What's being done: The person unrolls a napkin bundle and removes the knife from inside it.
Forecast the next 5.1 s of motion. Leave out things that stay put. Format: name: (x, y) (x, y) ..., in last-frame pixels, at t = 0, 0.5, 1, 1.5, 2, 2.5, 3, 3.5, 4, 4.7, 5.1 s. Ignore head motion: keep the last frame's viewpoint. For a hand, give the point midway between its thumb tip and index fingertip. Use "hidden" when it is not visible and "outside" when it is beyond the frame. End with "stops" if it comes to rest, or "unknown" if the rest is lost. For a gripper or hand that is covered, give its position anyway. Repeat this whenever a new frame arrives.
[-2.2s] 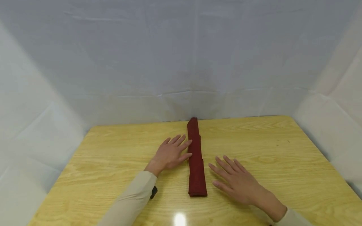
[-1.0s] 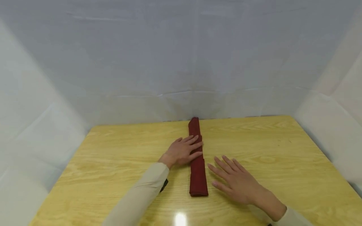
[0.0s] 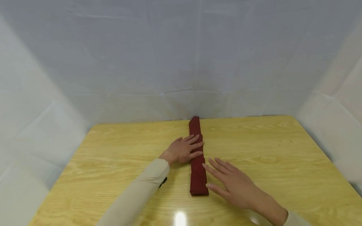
right hand: (201, 173) (194, 174) (189, 178) (188, 181) (188, 181) (188, 182) (189, 181) (191, 179) (193, 177) (199, 175) (206, 173)

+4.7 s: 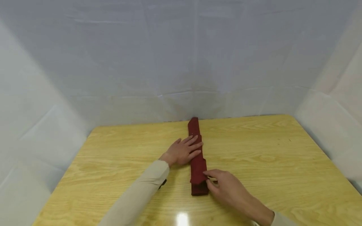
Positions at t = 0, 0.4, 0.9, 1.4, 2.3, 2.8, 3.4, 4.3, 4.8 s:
dark red cloth napkin: (197, 159) (198, 161) (200, 164) (201, 165) stops
right hand: (199, 174) (206, 172) (215, 174) (221, 177) (226, 178) (220, 177) stops

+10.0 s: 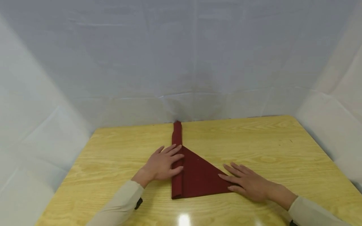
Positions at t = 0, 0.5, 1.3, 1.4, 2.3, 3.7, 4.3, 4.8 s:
dark red cloth napkin: (192, 169) (190, 169) (184, 169) (185, 169) (184, 169) (182, 169) (180, 168) (178, 168)
left hand: (178, 160) (173, 159) (162, 162) (162, 163) (170, 159) (166, 164) (159, 162) (154, 166)

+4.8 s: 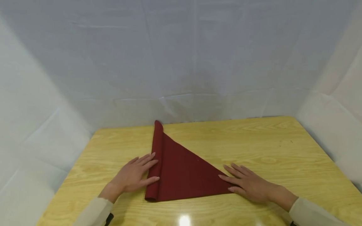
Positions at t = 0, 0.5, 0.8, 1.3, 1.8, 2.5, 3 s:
dark red cloth napkin: (178, 169) (177, 169) (176, 169) (176, 169) (174, 170) (172, 169) (169, 170)
left hand: (154, 167) (154, 166) (162, 162) (166, 165) (157, 166) (148, 164) (139, 167)

